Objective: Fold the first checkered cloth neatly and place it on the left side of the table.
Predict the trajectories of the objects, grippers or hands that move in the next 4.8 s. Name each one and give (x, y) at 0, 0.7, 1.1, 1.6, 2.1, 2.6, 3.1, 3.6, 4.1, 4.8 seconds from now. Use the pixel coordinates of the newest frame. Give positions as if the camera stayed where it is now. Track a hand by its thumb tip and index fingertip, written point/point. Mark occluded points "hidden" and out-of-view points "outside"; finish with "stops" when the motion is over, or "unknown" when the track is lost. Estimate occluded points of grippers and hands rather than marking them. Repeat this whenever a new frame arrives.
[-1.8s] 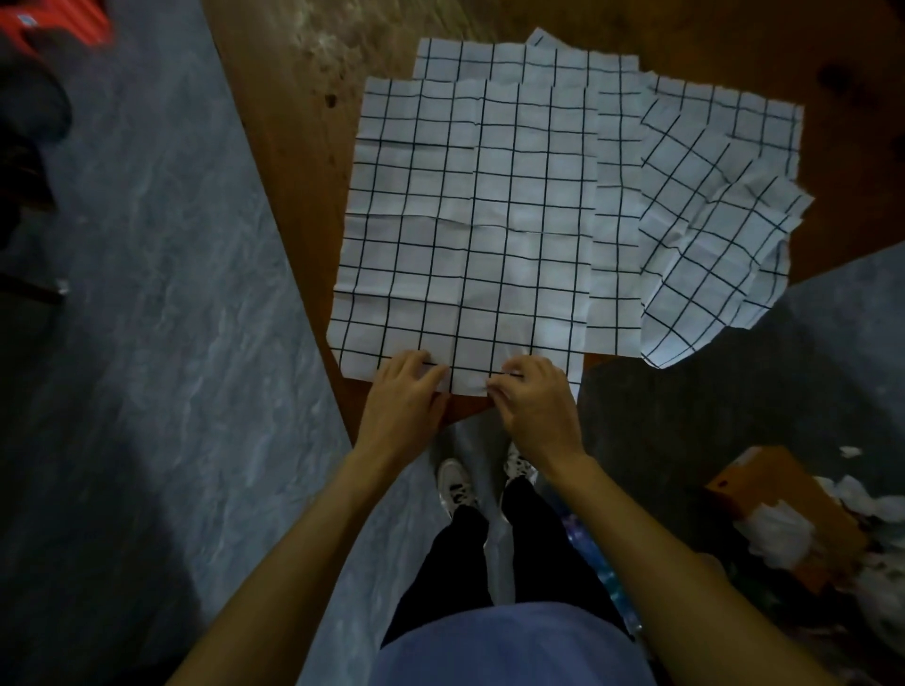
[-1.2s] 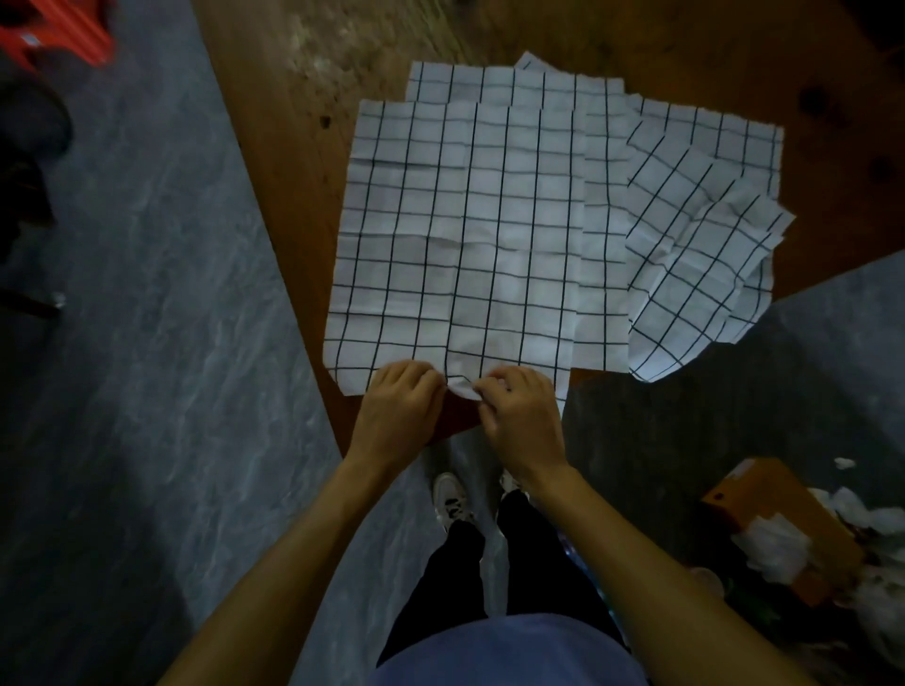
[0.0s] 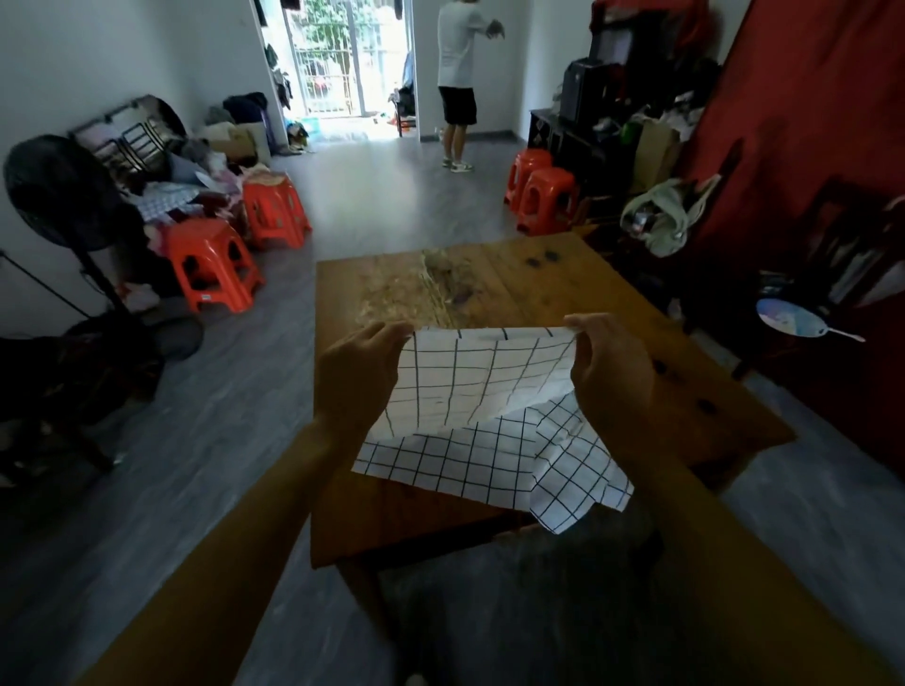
white checkered cloth: (474, 376) (463, 366) (460, 379) (454, 395) (447, 417) (438, 442) (447, 447) (458, 418) (458, 416) (446, 415)
left hand: (406, 334)/(407, 327) (399, 244)/(399, 250) (410, 267)/(411, 270) (411, 323)/(414, 325) (397, 379)/(398, 383) (416, 359)/(416, 359) (450, 355)/(453, 357) (454, 347)/(455, 332) (445, 399)/(447, 390) (420, 420)/(415, 419)
right hand: (577, 324)/(568, 316) (509, 246)/(507, 243) (498, 267)/(500, 266) (498, 337)/(494, 331) (485, 390)/(482, 392) (476, 359)/(479, 368) (490, 369)/(491, 371) (494, 360)/(504, 342) (473, 398)/(475, 394) (448, 394)/(451, 401)

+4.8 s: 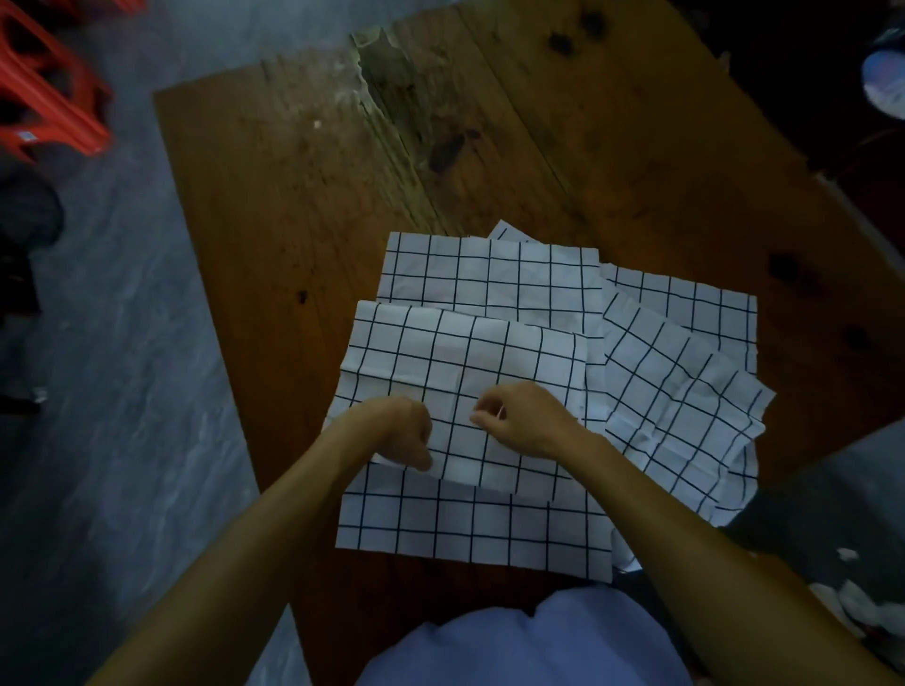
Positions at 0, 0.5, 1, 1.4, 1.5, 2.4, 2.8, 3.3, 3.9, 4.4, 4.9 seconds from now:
white checkered cloth: (460, 396) (464, 400) (462, 400) (459, 402) (459, 404) (469, 403) (463, 405) (472, 390) (507, 356) (607, 432) (620, 516)
left hand: (429, 457)/(420, 448) (459, 343)/(446, 299) (451, 333)/(436, 293) (455, 333)/(441, 291) (439, 332)/(420, 295) (429, 329)/(415, 293) (446, 334)/(453, 322) (452, 299)/(459, 282) (496, 308)/(493, 306) (596, 396)/(585, 390) (617, 447)/(592, 425)
right hand: (470, 413)/(474, 411) (477, 350)/(502, 309) (466, 346)/(483, 307) (453, 342)/(460, 305) (446, 340)/(456, 306) (523, 348)/(544, 317) (487, 329)/(491, 309) (488, 310)/(483, 314) (520, 293)/(511, 296) (609, 358)/(603, 351) (633, 434)/(622, 393)

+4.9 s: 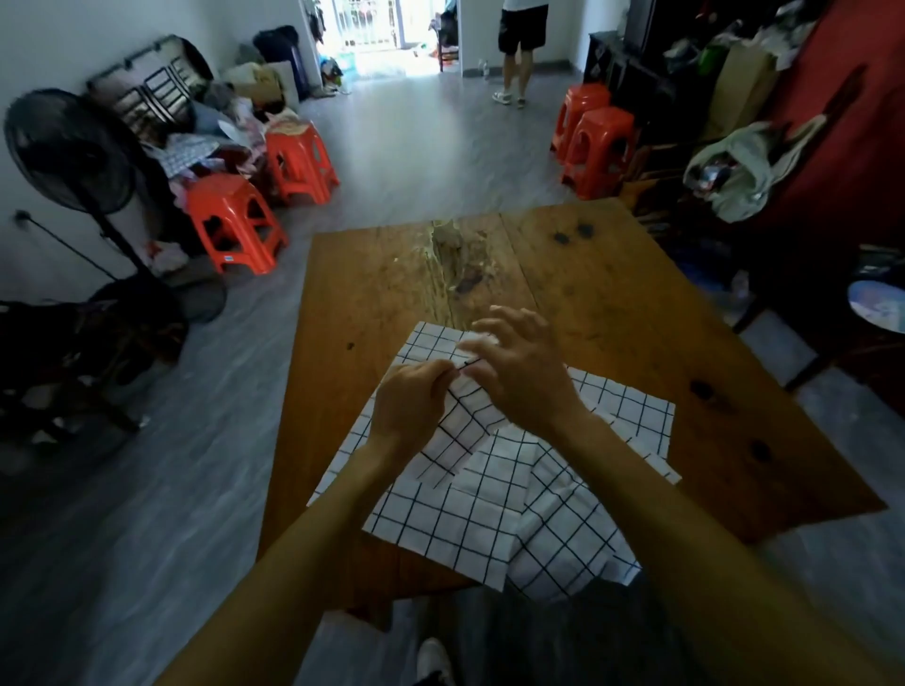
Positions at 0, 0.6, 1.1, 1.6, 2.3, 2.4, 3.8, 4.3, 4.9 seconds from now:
white checkered cloth: (461, 421) (452, 356) (477, 363) (502, 351) (512, 339) (503, 348) (512, 338) (523, 343) (521, 353)
left hand: (455, 365)/(456, 369) (424, 336)/(421, 327) (433, 337)/(436, 343) (488, 325)/(491, 326) (497, 309)/(497, 320) (494, 306)/(498, 313) (495, 279)/(499, 277) (516, 297)/(522, 298) (518, 304)/(524, 305)
right hand: (469, 366)/(468, 347) (483, 320)/(482, 324) (520, 323)/(519, 322) (519, 307)/(516, 317) (528, 302)/(526, 309) (514, 313)/(514, 321) (553, 338)/(551, 341) (531, 316)/(527, 318) (549, 352)/(550, 342)

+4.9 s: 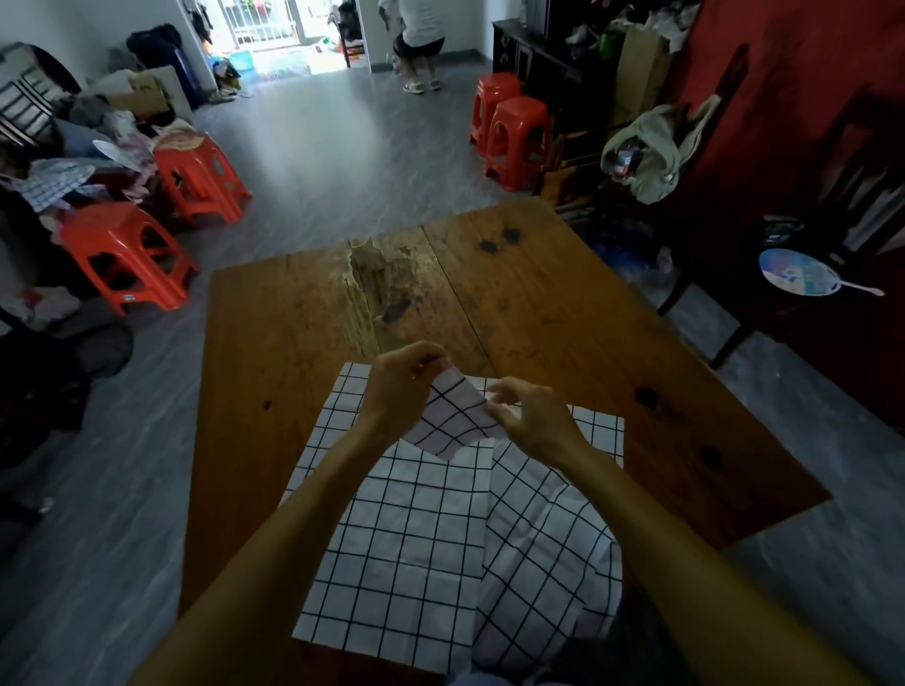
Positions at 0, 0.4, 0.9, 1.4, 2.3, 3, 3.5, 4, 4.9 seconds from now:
white checkered cloth: (452, 413) (473, 410) (464, 395) (453, 407) (471, 389) (460, 407) (468, 428) (464, 414) (460, 425)
left hand: (440, 359)/(447, 360) (433, 370)/(436, 367) (422, 374)/(420, 369) (431, 380)/(436, 371) (444, 385)/(436, 358) (423, 376)/(415, 354) (442, 361)/(448, 359) (447, 373)/(456, 371) (430, 369)/(440, 363)
right hand: (484, 404)/(484, 389) (484, 368)/(479, 371) (488, 359)/(486, 356) (452, 354)/(448, 354) (479, 355)/(471, 352) (493, 361)/(490, 362) (466, 386)/(465, 383) (474, 396)/(476, 370) (468, 392)/(463, 389)

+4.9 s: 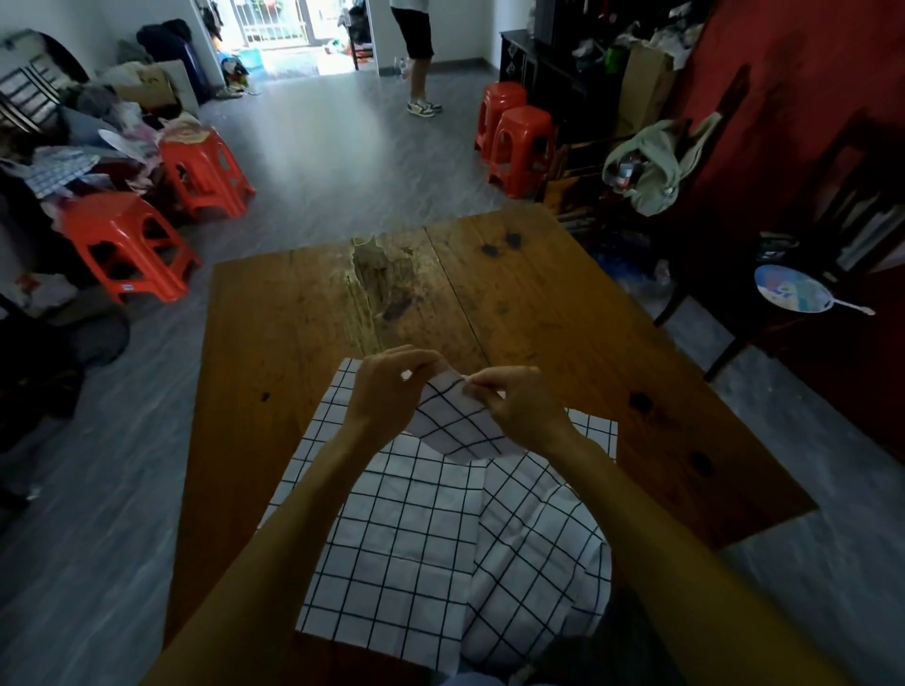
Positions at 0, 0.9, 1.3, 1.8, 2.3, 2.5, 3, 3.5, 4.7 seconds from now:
white checkered cloth: (458, 419) (429, 393) (445, 407) (398, 380) (311, 435) (282, 460) (137, 619) outside outside
left hand: (431, 362)/(441, 356) (400, 351)/(405, 340) (424, 361)/(431, 357) (364, 381)/(359, 374) (267, 432)/(275, 427) (231, 459)/(236, 454) (63, 641)/(54, 626) outside outside
right hand: (467, 386)/(462, 383) (480, 426)/(480, 431) (482, 389)/(476, 367) (421, 345)/(416, 347) (346, 414)/(347, 402) (316, 431)/(317, 414) (166, 584)/(160, 553) outside outside

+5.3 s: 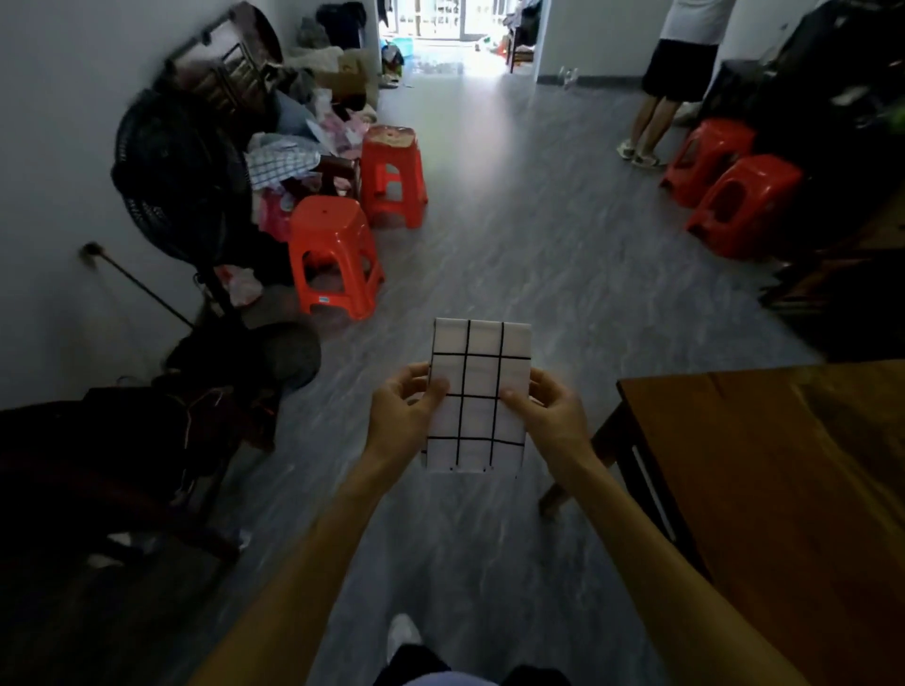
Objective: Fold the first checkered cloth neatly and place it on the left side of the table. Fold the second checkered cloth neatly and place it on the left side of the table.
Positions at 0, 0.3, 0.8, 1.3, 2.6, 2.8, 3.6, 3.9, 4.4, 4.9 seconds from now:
white checkered cloth: (478, 396) (476, 327) (531, 236) (623, 223) (843, 374) (866, 395) (875, 421) (875, 421) (875, 421) hidden
left hand: (444, 378)/(439, 368) (447, 300)/(446, 295) (516, 208)/(515, 199) (616, 189)/(625, 182) (885, 346)/(902, 357) outside outside (826, 320)/(826, 367) (667, 277)/(673, 335) (712, 478)/(733, 542)
right hand: (503, 389)/(508, 369) (495, 312)/(515, 291) (552, 219)/(571, 203) (642, 212)/(666, 209) (855, 370)/(874, 383) (885, 390)/(904, 417) (899, 387)/(902, 406) (772, 340)/(767, 368) (603, 294)/(591, 323) (626, 484)/(613, 527)

